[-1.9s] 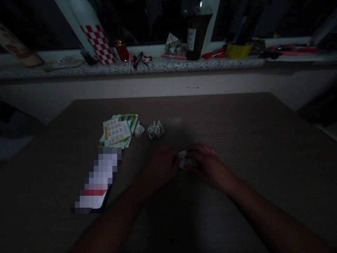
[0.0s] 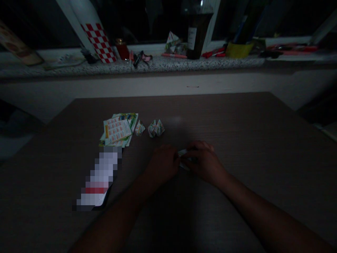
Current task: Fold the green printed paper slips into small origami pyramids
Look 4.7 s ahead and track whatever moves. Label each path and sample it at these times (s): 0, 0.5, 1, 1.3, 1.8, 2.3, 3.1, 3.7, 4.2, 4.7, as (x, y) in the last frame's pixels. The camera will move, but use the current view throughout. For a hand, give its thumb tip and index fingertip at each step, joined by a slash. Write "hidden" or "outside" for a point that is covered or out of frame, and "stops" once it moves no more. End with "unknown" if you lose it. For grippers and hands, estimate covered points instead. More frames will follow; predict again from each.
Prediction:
green and white printed paper slip: (184, 159) (184, 158) (184, 158) (183, 159) (184, 159) (184, 159) (185, 160) (188, 158) (191, 161) (192, 162)
left hand: (179, 158)/(177, 159) (179, 158)/(177, 159) (178, 158)/(177, 159) (179, 158)/(176, 160) (179, 158)/(177, 160) (176, 162)/(175, 160) (177, 169)/(183, 162) (184, 163)/(184, 162) (190, 168)/(187, 170) (183, 165)/(183, 168)
right hand: (183, 161)/(182, 158) (188, 168)/(181, 159) (182, 163)/(182, 158) (183, 162)/(182, 159) (186, 165)/(182, 160) (187, 167)/(183, 161) (190, 171)/(183, 164) (195, 165)/(193, 165) (193, 172)/(193, 174) (197, 171)/(198, 173)

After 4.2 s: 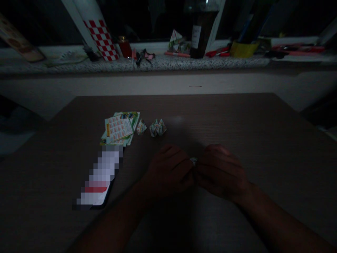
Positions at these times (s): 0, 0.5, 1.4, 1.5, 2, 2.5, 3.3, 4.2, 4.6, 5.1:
green and white printed paper slip: (193, 162) (194, 163) (193, 162) (195, 164) (194, 175) (197, 164) stops
left hand: (192, 169)/(189, 171) (185, 166)/(186, 169) (189, 160)/(186, 158) (188, 158)/(184, 157) (193, 165)/(189, 162) (183, 153)/(191, 158) (191, 166)/(194, 165) (190, 167)/(192, 167) (190, 166)/(192, 168) (191, 166)/(192, 170)
right hand: (196, 173)/(196, 176) (200, 172)/(201, 175) (207, 162)/(209, 164) (209, 161)/(206, 160) (200, 181)/(195, 171) (198, 167)/(197, 168) (197, 165)/(198, 171) stops

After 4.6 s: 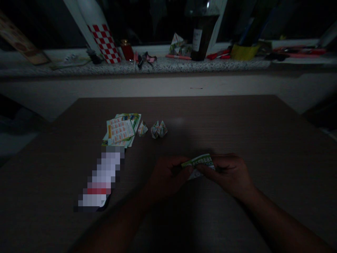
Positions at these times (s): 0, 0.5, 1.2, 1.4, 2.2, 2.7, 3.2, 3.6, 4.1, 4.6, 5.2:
green and white printed paper slip: (199, 165) (197, 167) (199, 157) (197, 157) (195, 159) (197, 161) (201, 163) (190, 159) (189, 163) (190, 163) (194, 165)
left hand: (192, 168)/(194, 170) (192, 168)/(193, 172) (191, 158)/(195, 164) (190, 158)/(192, 164) (191, 157)/(193, 163) (193, 159)/(195, 164) (195, 160)/(196, 163) (184, 156)/(182, 159) (185, 160)/(182, 167) (185, 157)/(185, 167) (191, 168)/(193, 167)
right hand: (199, 167)/(200, 174) (197, 169)/(197, 174) (190, 171)/(189, 174) (190, 169)/(196, 181) (197, 165)/(200, 182) (203, 166)/(214, 185) (209, 160)/(213, 182) (209, 162)/(206, 152) (207, 166)/(202, 163) (207, 166)/(202, 163) (203, 170)/(200, 165)

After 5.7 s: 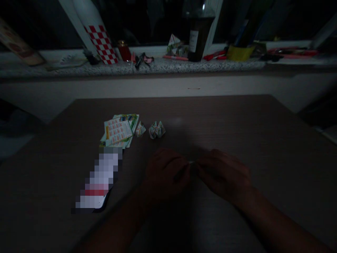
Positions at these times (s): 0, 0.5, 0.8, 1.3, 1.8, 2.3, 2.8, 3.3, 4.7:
green and white printed paper slip: (191, 163) (190, 165) (187, 157) (190, 163) (186, 161) (191, 165) (194, 168) (192, 158) (192, 163)
left hand: (188, 167)/(190, 167) (189, 167)/(185, 172) (174, 158)/(173, 162) (184, 165)/(185, 167) (171, 157)/(171, 159) (186, 163)/(186, 164) (190, 170)/(189, 173) (188, 164)/(187, 169) (185, 163)/(189, 162)
right hand: (199, 168)/(196, 166) (195, 173)/(194, 172) (206, 167)/(203, 169) (200, 171)/(197, 171) (204, 169)/(201, 170) (203, 163)/(201, 163) (198, 161)/(198, 162) (194, 164)/(196, 157) (197, 163)/(197, 156)

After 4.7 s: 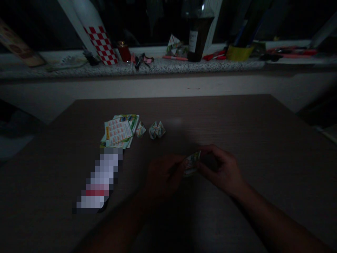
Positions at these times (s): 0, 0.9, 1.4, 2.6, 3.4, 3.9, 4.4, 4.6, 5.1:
green and white printed paper slip: (192, 163) (193, 160) (191, 157) (196, 156) (190, 166) (189, 167) (191, 164) stops
left hand: (185, 162)/(189, 162) (189, 166)/(185, 175) (192, 166)/(190, 173) (191, 168)/(190, 162) (182, 176)/(192, 171) (183, 179)/(193, 175) (185, 170)/(184, 171) (185, 167)/(184, 167) (185, 165)/(183, 165)
right hand: (197, 163)/(197, 156) (208, 151)/(205, 147) (198, 162)/(196, 149) (198, 158)/(196, 147) (197, 159)/(194, 155) (196, 171)/(189, 164) (197, 173)/(189, 165) (197, 171)/(189, 162) (193, 172)/(190, 162)

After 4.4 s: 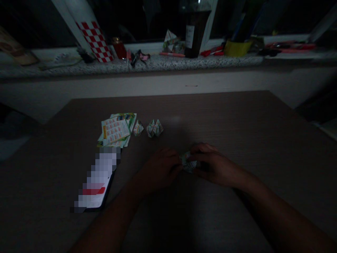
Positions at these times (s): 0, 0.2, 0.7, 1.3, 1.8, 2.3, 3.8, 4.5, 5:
left hand: (182, 168)/(182, 169) (183, 165)/(181, 165) (183, 162)/(180, 163) stops

